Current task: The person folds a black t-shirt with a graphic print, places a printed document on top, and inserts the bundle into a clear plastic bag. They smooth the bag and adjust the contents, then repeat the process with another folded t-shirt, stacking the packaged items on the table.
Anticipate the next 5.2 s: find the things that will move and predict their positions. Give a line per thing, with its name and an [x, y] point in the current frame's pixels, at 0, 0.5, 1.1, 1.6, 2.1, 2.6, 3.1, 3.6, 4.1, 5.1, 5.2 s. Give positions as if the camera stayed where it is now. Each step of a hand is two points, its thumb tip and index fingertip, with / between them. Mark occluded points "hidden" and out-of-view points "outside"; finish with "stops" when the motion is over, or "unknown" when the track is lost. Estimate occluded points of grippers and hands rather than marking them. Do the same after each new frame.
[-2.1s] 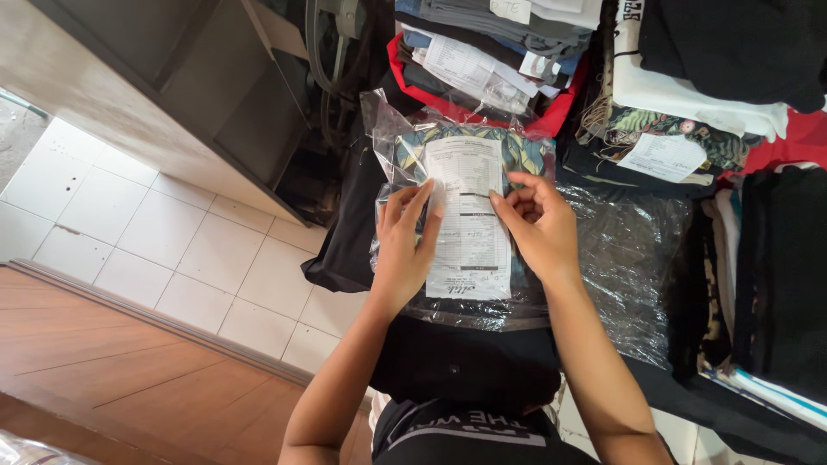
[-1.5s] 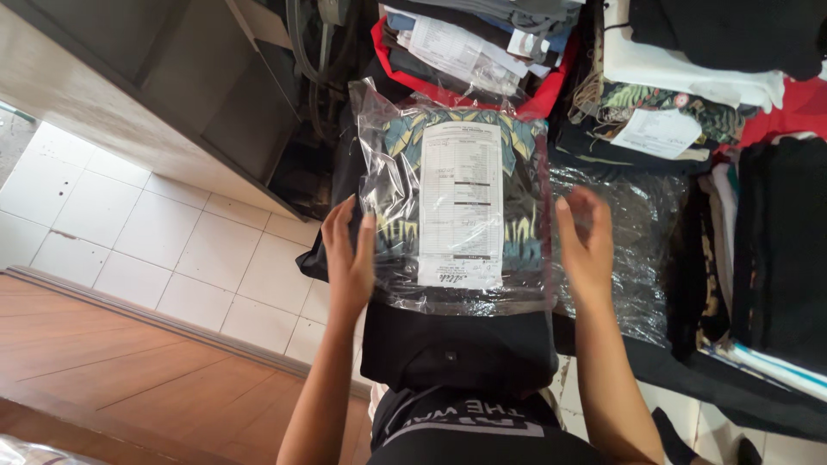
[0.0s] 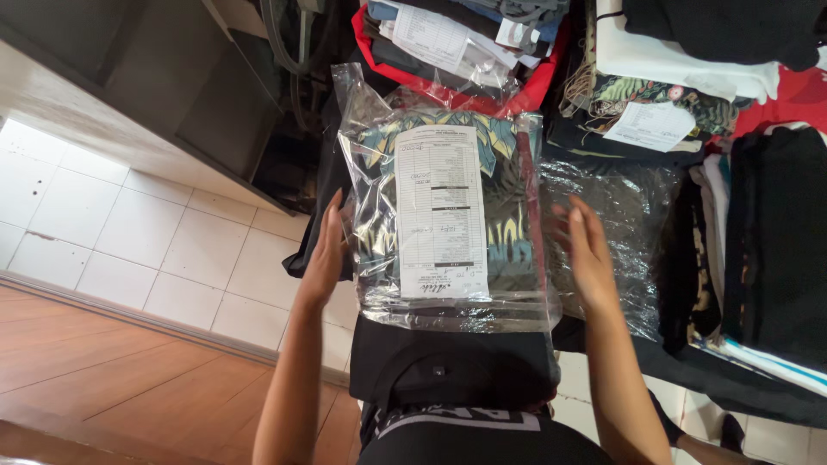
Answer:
clear plastic bag: [448, 213] [454, 229] [450, 232] [461, 238] [457, 235] [449, 239] [450, 238] [460, 161] [479, 162] [487, 164] [492, 167]
stack of folded t-shirts: [451, 258] [456, 267] [454, 265] [459, 266] [458, 264] [453, 264] [452, 269] [464, 196] [483, 204] [490, 202] [495, 203]
left hand: [335, 217]/[340, 196] [354, 239]/[346, 217] [360, 243]/[379, 233] [369, 271]/[374, 254] [370, 234]/[360, 204] [361, 279]/[340, 238] [371, 309]/[354, 262] [382, 243]/[362, 199] [400, 258]/[399, 244] [410, 251]/[413, 235] [413, 260]/[413, 251]
right hand: [574, 218]/[560, 205] [578, 248]/[557, 242] [545, 247]/[522, 251] [560, 290]/[550, 284] [552, 237]/[551, 202] [563, 280]/[567, 235] [530, 361]/[543, 273] [532, 276]/[559, 205] [571, 261]/[574, 247] [590, 263]/[589, 261] [593, 272]/[593, 270]

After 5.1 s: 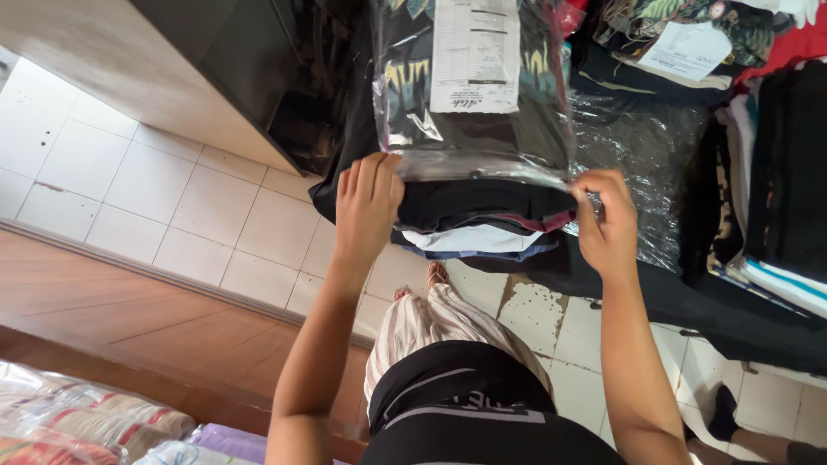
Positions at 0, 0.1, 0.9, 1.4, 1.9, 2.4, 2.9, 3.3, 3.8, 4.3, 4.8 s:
clear plastic bag: [474, 84] [479, 88] [474, 93] [469, 89] [468, 69] [474, 107] [487, 95] [489, 91] [470, 106] [463, 127] [462, 137]
stack of folded t-shirts: [476, 119] [481, 121] [476, 127] [471, 124] [473, 119] [478, 139] [491, 132] [489, 128] [469, 123] [462, 131] [460, 141]
left hand: [395, 177]/[398, 158] [398, 187]/[398, 175] [378, 191]/[371, 167] [395, 192]/[378, 161] [364, 173]/[375, 180] [382, 216]/[374, 194] [412, 197]/[407, 189] [456, 198]/[447, 167] [430, 223]/[428, 220] [419, 272]/[424, 263] [492, 270]/[515, 246]
right hand: [577, 192]/[575, 188] [580, 201]/[580, 199] [561, 199]/[566, 171] [544, 210]/[547, 178] [564, 173]/[552, 166] [563, 217]/[563, 206] [584, 184]/[591, 172] [540, 186]/[552, 168] [532, 219]/[536, 219] [507, 266]/[507, 257] [562, 230]/[565, 197]

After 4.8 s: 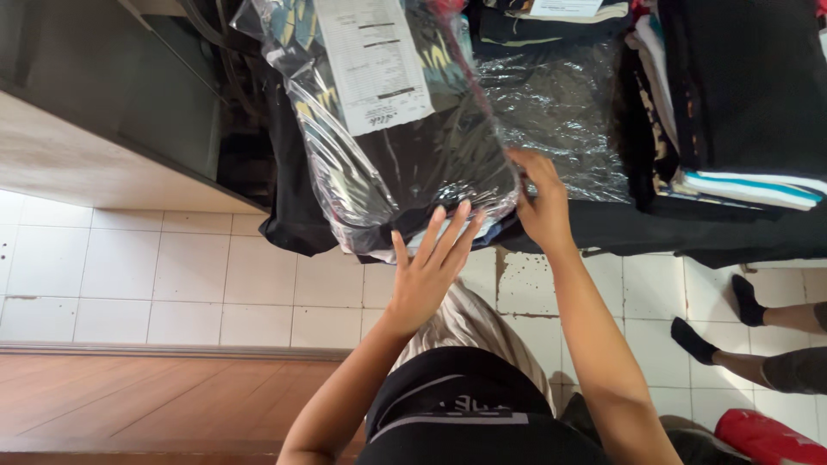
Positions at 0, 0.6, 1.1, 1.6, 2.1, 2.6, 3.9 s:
clear plastic bag: [394, 123] [376, 110] [384, 106] [390, 104] [397, 110] [423, 114] [419, 97]
stack of folded t-shirts: [394, 127] [376, 114] [387, 111] [390, 106] [398, 112] [425, 120] [425, 106]
left hand: [464, 242]/[477, 213] [463, 226]/[466, 192] [468, 203]/[496, 184] [468, 188]/[494, 147] [484, 198]/[511, 145] [397, 231]/[337, 210] [379, 234]/[379, 225]
right hand: [519, 183]/[512, 151] [502, 179]/[506, 155] [508, 155]/[509, 136] [523, 197]/[524, 177] [520, 233]/[512, 223] [464, 289]/[444, 274] [459, 224]/[425, 215]

